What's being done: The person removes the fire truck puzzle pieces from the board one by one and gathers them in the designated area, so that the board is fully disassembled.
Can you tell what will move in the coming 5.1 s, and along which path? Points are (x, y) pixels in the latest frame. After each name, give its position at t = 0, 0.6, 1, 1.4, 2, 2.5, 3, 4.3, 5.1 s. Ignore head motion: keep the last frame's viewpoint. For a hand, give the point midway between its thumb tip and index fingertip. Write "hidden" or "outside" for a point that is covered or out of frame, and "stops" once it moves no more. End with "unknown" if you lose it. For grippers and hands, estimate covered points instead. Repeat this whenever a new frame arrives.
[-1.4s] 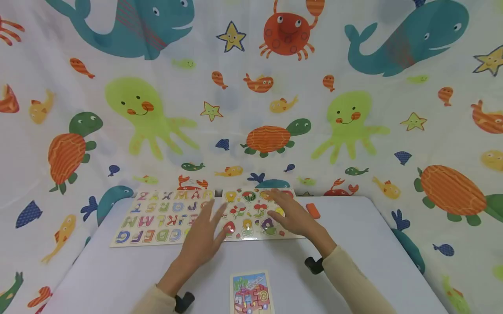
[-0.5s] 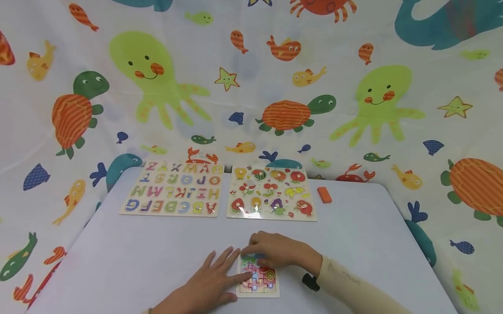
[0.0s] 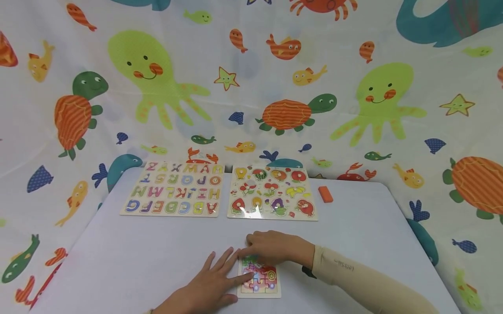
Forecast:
green and blue corner puzzle piece: (246, 262) (246, 262) (247, 257) (260, 244) (286, 234) (285, 231) (288, 234) stops
right hand: (242, 264) (240, 264) (240, 261) (257, 244) (280, 235) (273, 238) (254, 263) stops

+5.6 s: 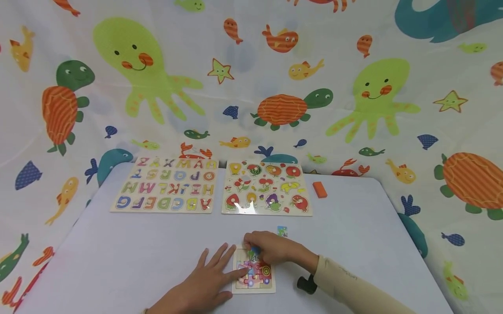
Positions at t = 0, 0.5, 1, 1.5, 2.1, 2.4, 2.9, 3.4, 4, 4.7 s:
blue sky and tree edge puzzle piece: (253, 253) (253, 253) (256, 252) (255, 252) (255, 245) (292, 230) (300, 230) stops
blue corner puzzle piece with ladder: (264, 255) (264, 255) (264, 255) (264, 255) (264, 255) (264, 255) (264, 255) (264, 255) (265, 253) (296, 235)
right hand: (249, 257) (246, 260) (248, 259) (249, 256) (250, 246) (287, 232) (295, 231) (260, 250) (255, 259) (288, 238)

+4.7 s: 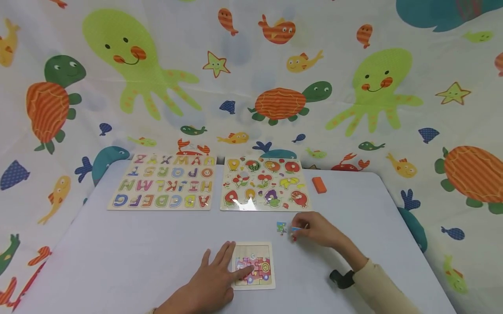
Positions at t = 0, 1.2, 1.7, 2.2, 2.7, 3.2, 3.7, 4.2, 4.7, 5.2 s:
blue corner puzzle piece with ladder: (295, 231) hidden (318, 226) stops
red truck windshield puzzle piece: (242, 263) (242, 263) (242, 263) (242, 263) (242, 263) (243, 264) (254, 253) (282, 243) stops
right hand: (288, 234) (294, 226) (239, 262) (238, 264) (236, 265) (237, 263) (252, 248) (280, 240) (279, 241) (252, 257)

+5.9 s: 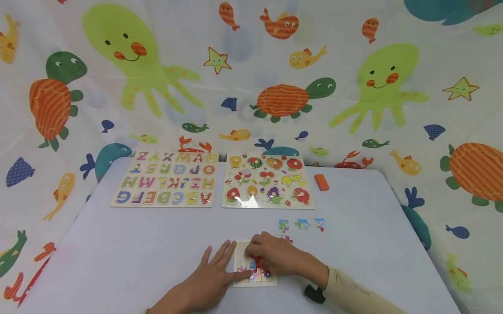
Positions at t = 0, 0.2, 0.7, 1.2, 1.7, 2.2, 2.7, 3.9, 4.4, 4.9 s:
red truck center puzzle piece: (255, 263) (256, 261) (256, 261) (255, 259) (299, 243) (303, 242) stops
red puzzle piece with yellow hose: (267, 263) (267, 263) (267, 263) (267, 263) (267, 263) (267, 263) (267, 263) (266, 262) (265, 262) (303, 246)
right hand: (247, 262) (247, 262) (248, 262) (247, 260) (293, 238) (294, 235) (293, 238) (257, 262) (258, 263) (298, 249)

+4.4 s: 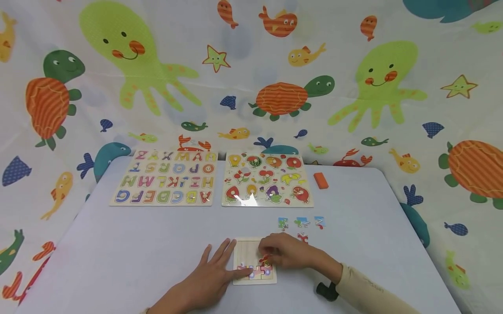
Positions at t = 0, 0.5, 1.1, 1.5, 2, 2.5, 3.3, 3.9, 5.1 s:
red puzzle piece with yellow hose: (265, 260) (303, 244) (320, 239) stops
left hand: (238, 279) (237, 278) (238, 278) (238, 278) (237, 278) (233, 281) (229, 291) stops
right hand: (258, 261) (297, 247) (311, 240) (311, 237) (254, 256) (240, 271) (241, 271) (242, 272) (238, 266)

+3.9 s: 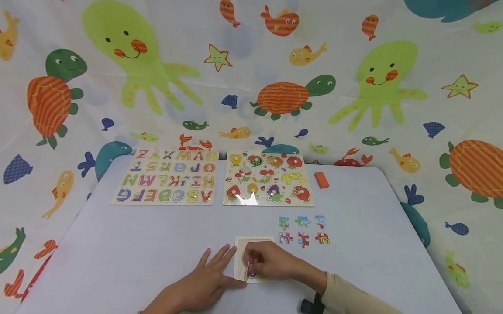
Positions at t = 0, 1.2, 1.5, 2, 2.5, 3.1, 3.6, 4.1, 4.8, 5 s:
truck bumper corner puzzle piece: (248, 270) (243, 269) (255, 257) (285, 255) (285, 257) hidden hidden hidden (285, 258) (285, 258)
truck front wheel puzzle piece: (253, 274) (253, 274) (253, 274) (253, 274) (253, 274) (253, 274) (253, 271) (252, 270) (303, 257) (302, 256)
right hand: (243, 270) (240, 265) (250, 254) (281, 252) (280, 253) (249, 269) (247, 273) (248, 273) (298, 259) (295, 259)

